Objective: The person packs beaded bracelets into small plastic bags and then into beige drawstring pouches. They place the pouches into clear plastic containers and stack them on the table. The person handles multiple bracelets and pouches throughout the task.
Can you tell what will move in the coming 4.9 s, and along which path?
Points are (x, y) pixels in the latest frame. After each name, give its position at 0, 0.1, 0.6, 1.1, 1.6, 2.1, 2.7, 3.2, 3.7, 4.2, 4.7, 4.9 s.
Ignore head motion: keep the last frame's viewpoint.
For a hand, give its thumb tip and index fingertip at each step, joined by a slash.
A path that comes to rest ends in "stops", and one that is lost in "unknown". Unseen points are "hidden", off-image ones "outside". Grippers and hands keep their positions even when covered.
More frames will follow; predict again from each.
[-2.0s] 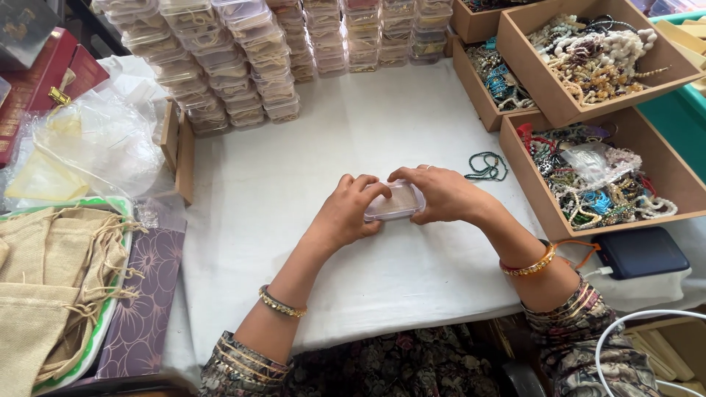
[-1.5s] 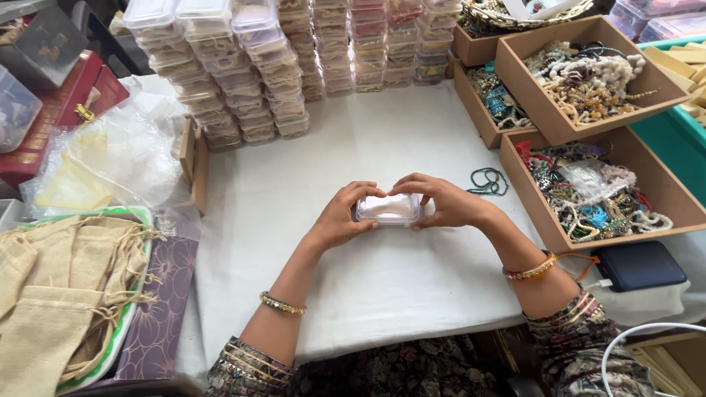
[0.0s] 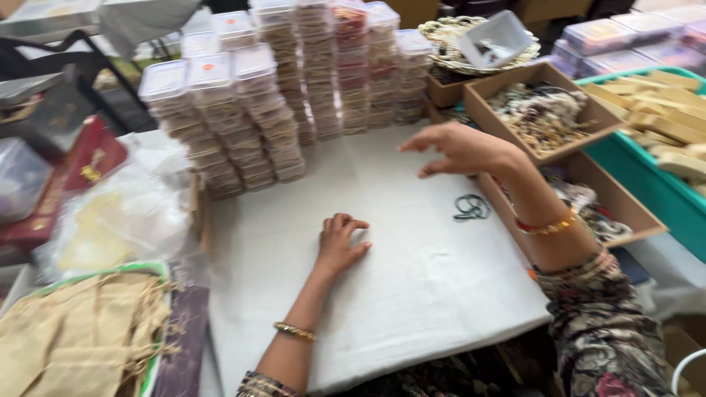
amber and brown beaded bracelet: (546, 133) (546, 133) (546, 133) (539, 132) (548, 89) (386, 185) (372, 219) (380, 197) (347, 218) (370, 213) (354, 209) (358, 217)
left hand: (368, 246)/(365, 228) (369, 248)/(364, 227) (370, 250)/(366, 223) (371, 253)/(366, 226) (373, 251)/(369, 225) (386, 258)/(386, 225) (371, 240)/(371, 233) (350, 221)/(357, 229) (318, 201)/(328, 188) (363, 230)/(373, 226) (349, 215)/(357, 216) (350, 223)/(359, 221)
right hand: (417, 176)/(400, 147) (458, 189)/(441, 158) (575, 135)/(576, 122) (546, 138)/(555, 126) (577, 32)/(577, 33) (416, 131)/(407, 123) (365, 246)/(343, 210) (381, 196)/(374, 187) (363, 251)/(349, 234) (370, 216)/(365, 205) (366, 204)/(352, 214) (367, 201)/(355, 221)

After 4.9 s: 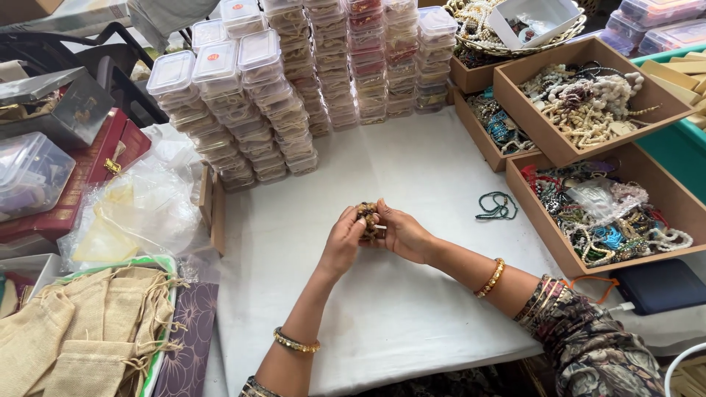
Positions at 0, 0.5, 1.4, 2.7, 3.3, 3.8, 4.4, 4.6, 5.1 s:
amber and brown beaded bracelet: (367, 218) (372, 223) (358, 235) (362, 219) (383, 216) (365, 214) (386, 206) (393, 204) (398, 216)
left hand: (362, 220)/(372, 219) (370, 233)/(364, 220) (332, 225)/(357, 217) (346, 209)/(360, 202) (352, 210)/(351, 189) (343, 206)/(352, 195) (311, 213)/(285, 178) (92, 272)/(74, 237) (105, 260)/(62, 227)
right hand: (381, 198)/(367, 218) (382, 200)/(358, 213) (356, 249)/(352, 214) (370, 212)/(362, 202) (401, 198)/(376, 197) (390, 195)/(371, 188) (396, 184)/(379, 187) (387, 190)/(381, 184) (390, 213)/(384, 209)

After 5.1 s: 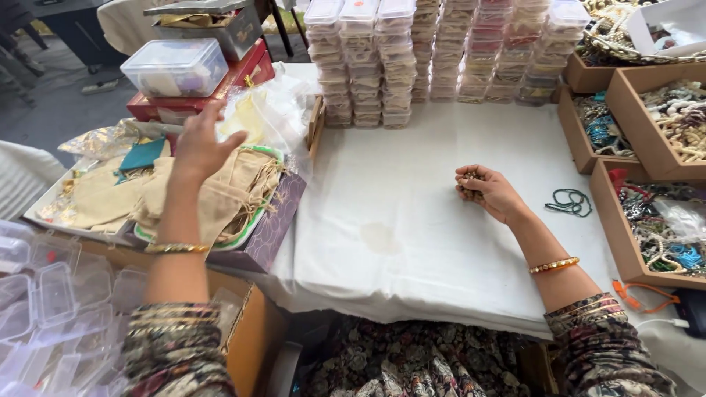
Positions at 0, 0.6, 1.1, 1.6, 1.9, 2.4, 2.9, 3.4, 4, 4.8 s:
amber and brown beaded bracelet: (471, 183) (491, 171) (501, 175) (491, 178) (483, 172) (457, 196) (453, 197) (451, 206) (458, 201) (468, 187)
small clear plastic bag: hidden (415, 181) (446, 208) (424, 187) (420, 183) (416, 178) (425, 181) (438, 191) (443, 186) (463, 183)
left hand: (243, 137)/(224, 105) (406, 167)/(417, 172) (474, 212)/(463, 194) (439, 202)/(441, 193) (443, 188)/(438, 191) (446, 183)/(445, 187) (452, 183)/(449, 185) (453, 188)/(450, 185) (437, 201)/(450, 195) (459, 188)/(463, 175)
right hand: (465, 178)/(459, 174) (484, 166)/(481, 159) (496, 170)/(495, 162) (486, 173)/(483, 165) (480, 177)/(478, 160) (451, 205)/(451, 185) (457, 197)/(465, 175) (479, 199)/(466, 174) (474, 193)/(472, 189) (486, 176)/(489, 179)

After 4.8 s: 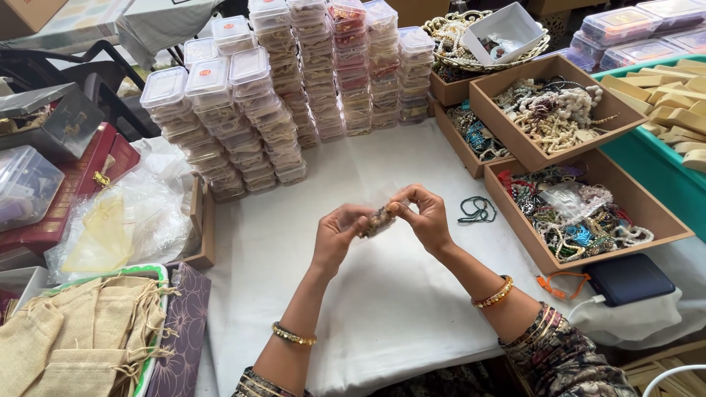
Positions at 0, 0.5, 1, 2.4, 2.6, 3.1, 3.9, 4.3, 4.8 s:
amber and brown beaded bracelet: (378, 221) (360, 224) (380, 208) (381, 221) (375, 228) (387, 233) (372, 245) (376, 244) (381, 234)
small clear plastic bag: (373, 218) (356, 202) (359, 209) (373, 208) (372, 224) (374, 223) (371, 233) (376, 232) (379, 229)
left hand: (371, 226)/(370, 211) (322, 200)/(329, 200) (340, 216)/(332, 207) (356, 218)/(321, 196) (369, 221)/(371, 214) (372, 227)/(371, 211) (375, 230)/(372, 215) (371, 221)/(376, 218) (361, 216)/(375, 211)
right hand: (391, 205)/(394, 206) (380, 223)/(379, 210) (390, 201)/(390, 201) (386, 233)/(385, 217) (379, 234)/(383, 219) (383, 221)/(378, 212) (380, 235)/(368, 205) (379, 220)/(378, 218) (388, 218)/(386, 219)

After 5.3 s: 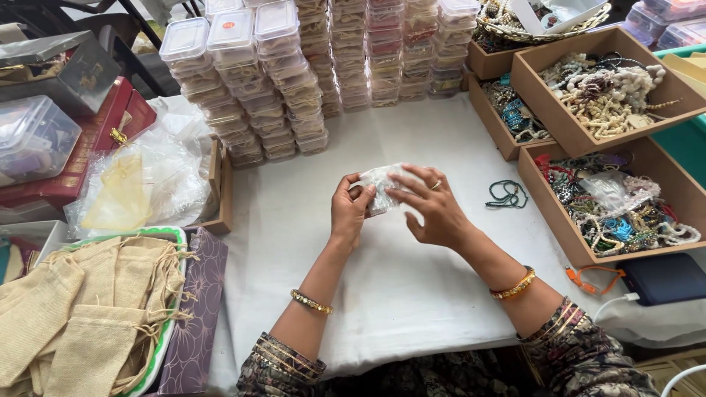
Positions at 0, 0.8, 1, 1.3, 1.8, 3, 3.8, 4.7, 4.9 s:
amber and brown beaded bracelet: (378, 195) (397, 190) (400, 184) (395, 194) (398, 200) (426, 175) (407, 199) (412, 197) (415, 188)
small clear plastic bag: (381, 187) (393, 190) (394, 182) (395, 193) (398, 200) (424, 175) (405, 198) (411, 196) (415, 187)
beige drawstring pouch: hidden hidden hidden hidden hidden (340, 206) (354, 209) (384, 212) (386, 210)
left hand: (376, 187)/(371, 176) (386, 186)/(387, 181) (386, 187)/(383, 179) (382, 187)/(381, 182) (153, 249)/(144, 210) (365, 230)/(358, 223) (376, 206)/(376, 196) (397, 210)/(388, 193) (412, 230)/(397, 177)
right hand: (410, 213)/(387, 190) (400, 196)/(398, 174) (402, 193)/(397, 177) (402, 203)/(394, 186) (408, 203)/(399, 189) (431, 180)/(430, 167) (416, 198)/(413, 187) (419, 199)/(415, 188) (422, 191)/(421, 181)

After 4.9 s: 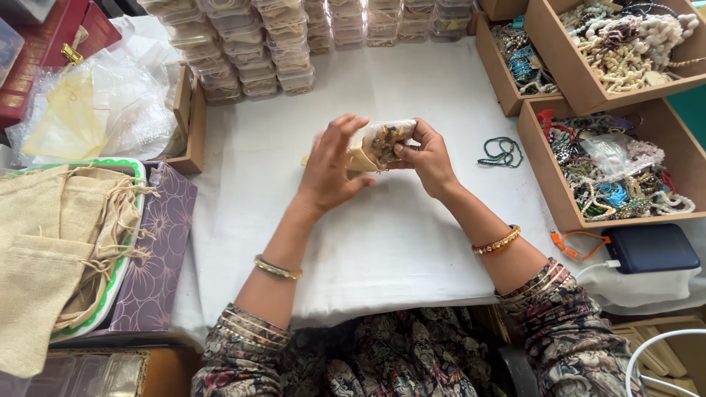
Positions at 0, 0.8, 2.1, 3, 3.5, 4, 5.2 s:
amber and brown beaded bracelet: (387, 141) (389, 146) (388, 150) (381, 160) (366, 188) (369, 197) (372, 192)
small clear plastic bag: (387, 140) (388, 145) (386, 146) (381, 159) (367, 187) (370, 196) (370, 190)
beige drawstring pouch: (351, 162) (349, 156) (363, 165) (363, 175) (338, 203) (343, 212) (350, 214)
left hand: (378, 185)/(365, 126) (361, 169)/(347, 106) (364, 149)/(363, 111) (366, 151)/(369, 151) (369, 220)/(378, 131) (389, 225)/(386, 125) (380, 213)/(384, 131)
right hand: (394, 145)/(394, 134) (396, 153)/(395, 137) (397, 146)/(393, 137) (396, 159)/(378, 149) (385, 175)/(373, 172) (380, 181)/(370, 184) (380, 190)/(377, 182)

